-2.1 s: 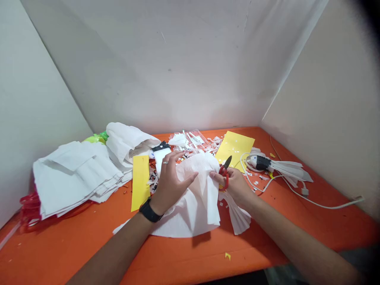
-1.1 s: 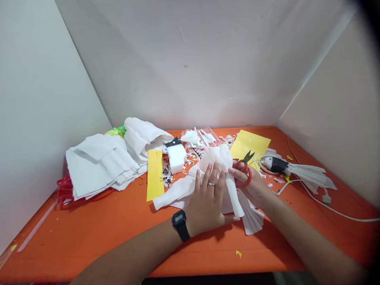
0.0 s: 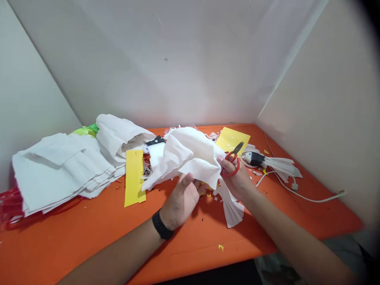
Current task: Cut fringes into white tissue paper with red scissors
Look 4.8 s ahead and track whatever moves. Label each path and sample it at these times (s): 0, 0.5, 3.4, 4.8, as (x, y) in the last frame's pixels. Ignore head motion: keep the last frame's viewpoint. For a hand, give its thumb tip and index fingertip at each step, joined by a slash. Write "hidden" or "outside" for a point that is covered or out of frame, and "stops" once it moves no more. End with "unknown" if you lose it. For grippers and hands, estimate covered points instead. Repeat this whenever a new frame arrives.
white tissue paper sheet: (185, 158) (182, 164) (190, 175) (188, 171)
red-handled scissors: (233, 158) (225, 162) hidden (241, 160)
left hand: (193, 170)/(205, 163) (192, 171)/(193, 168) (175, 154)/(175, 154) (162, 155)/(165, 161)

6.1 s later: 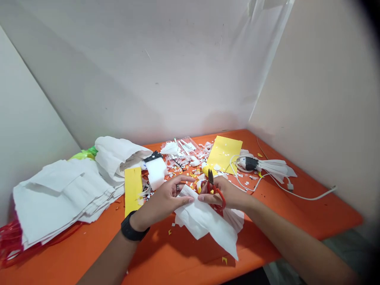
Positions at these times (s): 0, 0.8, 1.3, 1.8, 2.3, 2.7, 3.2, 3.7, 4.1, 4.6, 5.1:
white tissue paper sheet: (205, 220) (199, 214) (189, 202) (179, 194) (181, 184) (182, 181) (183, 177) (183, 194) (173, 212) (172, 213) (171, 227)
red-handled scissors: (213, 190) (212, 189) (217, 185) (221, 181) (224, 171) (229, 169) (229, 168) (256, 167) (217, 177) (220, 176) (221, 181)
left hand: (193, 198)/(194, 182) (187, 183)/(185, 191) (171, 173)/(171, 177) (158, 166)/(158, 169) (156, 164)/(157, 166) (154, 164)/(154, 168) (164, 166)/(165, 165) (151, 176)/(152, 180) (160, 177)/(158, 179) (155, 172)/(154, 171) (167, 194)/(165, 200)
right hand: (198, 204)/(204, 204) (198, 202)/(202, 202) (201, 200)/(206, 200) (208, 195)/(210, 194) (210, 179)/(211, 179) (213, 177)/(221, 176) (214, 173)/(223, 175) (235, 177)/(233, 184) (202, 183)/(212, 186) (204, 183)/(214, 186) (206, 190)/(202, 182)

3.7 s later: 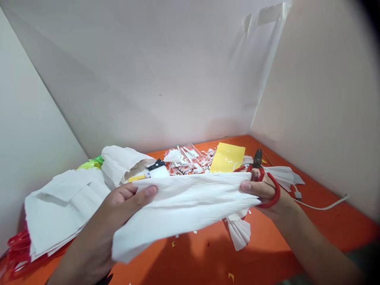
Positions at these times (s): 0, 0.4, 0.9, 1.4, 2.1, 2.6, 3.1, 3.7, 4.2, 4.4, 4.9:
white tissue paper sheet: (187, 204) (177, 222) (177, 224) (176, 239) (194, 240) (194, 245) (187, 232) (163, 221) (176, 219) (183, 226) (171, 215)
red-handled scissors: (259, 176) (221, 185) (224, 184) (225, 190) (218, 210) (217, 217) (220, 212) (229, 201) (218, 195) (217, 196) (214, 203)
left hand: (157, 186)/(157, 189) (165, 186)/(162, 188) (159, 181)/(159, 179) (172, 203)/(170, 210) (194, 217)/(184, 228) (191, 216)/(193, 224) (174, 205)/(179, 209) (155, 188)/(150, 191) (174, 173)/(172, 174) (190, 202)/(192, 191) (198, 251)/(202, 214)
right hand: (239, 187)/(238, 193) (206, 191)/(217, 195) (209, 192)/(218, 195) (210, 199)/(206, 191) (198, 221)/(202, 220) (197, 229)/(197, 225) (200, 224)/(203, 222) (211, 222)/(208, 213) (206, 203)/(205, 196) (206, 206)/(206, 199) (208, 211)/(205, 205)

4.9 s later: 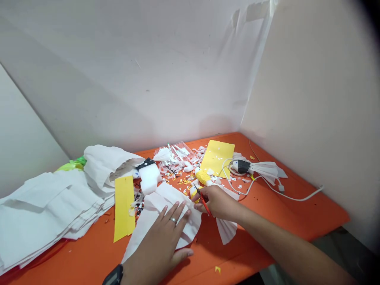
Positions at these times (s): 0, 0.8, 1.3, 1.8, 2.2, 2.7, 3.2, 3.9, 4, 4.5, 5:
white tissue paper sheet: (159, 215) (155, 218) (152, 218) (152, 223) stops
red-handled scissors: (202, 201) (202, 198) (202, 196) (226, 216) (220, 251) (218, 242) (216, 236) (215, 241) (214, 241) (216, 244) (216, 244)
left hand: (187, 250)/(190, 213) (193, 223)/(189, 213) (188, 219)/(192, 219) (191, 228)/(195, 228) (191, 226)/(194, 229) (190, 227)/(194, 228) (191, 229)/(193, 232) (198, 229)/(199, 217) (197, 228)/(198, 218) (195, 231)/(199, 226) (196, 235)/(200, 228)
right hand: (196, 209)/(194, 203) (189, 210)/(190, 204) (187, 205)/(193, 204) (210, 221)/(212, 219) (213, 233)/(213, 278) (211, 218)/(208, 267) (208, 214)/(213, 257) (205, 222)/(214, 264) (205, 223)/(214, 265) (204, 227)/(212, 267) (207, 222)/(208, 269)

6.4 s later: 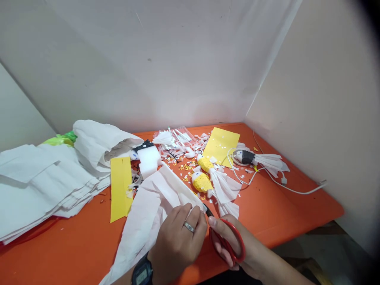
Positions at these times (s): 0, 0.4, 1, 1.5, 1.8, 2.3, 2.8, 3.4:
white tissue paper sheet: (153, 204) (152, 204) (152, 205) (152, 203) (151, 205) (151, 205) (149, 206) (146, 208)
red-handled scissors: (221, 230) (220, 233) (218, 230) (216, 229) (216, 229) (217, 229) (226, 232) (210, 172)
left hand: (201, 221)/(205, 215) (200, 219)/(204, 214) (199, 220)/(203, 214) (198, 218)/(203, 213) (198, 218)/(202, 213) (197, 219)/(201, 213) (192, 211)/(195, 213) (196, 215)/(197, 220)
right hand: (210, 217)/(216, 254) (210, 215)/(210, 259) (208, 218)/(214, 256) (206, 215)/(214, 254) (206, 215)/(215, 257) (207, 214)/(211, 254) (213, 225)/(212, 241) (212, 177)/(210, 172)

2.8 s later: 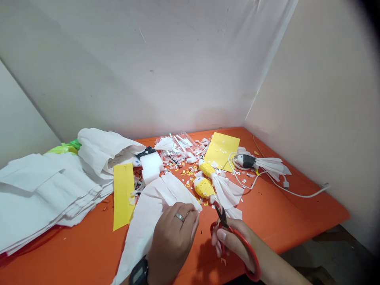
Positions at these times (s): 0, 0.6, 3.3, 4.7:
white tissue paper sheet: (153, 212) (150, 215) hidden (122, 236)
red-handled scissors: (230, 237) (212, 177) (209, 151) (209, 151)
yellow utility knife: hidden hidden (177, 190) (183, 179)
left hand: (195, 217)/(198, 219) (199, 221)/(201, 227) unknown
right hand: (217, 231)/(217, 248) (214, 182)/(212, 177) (180, 198)/(185, 190) (183, 187)/(183, 180)

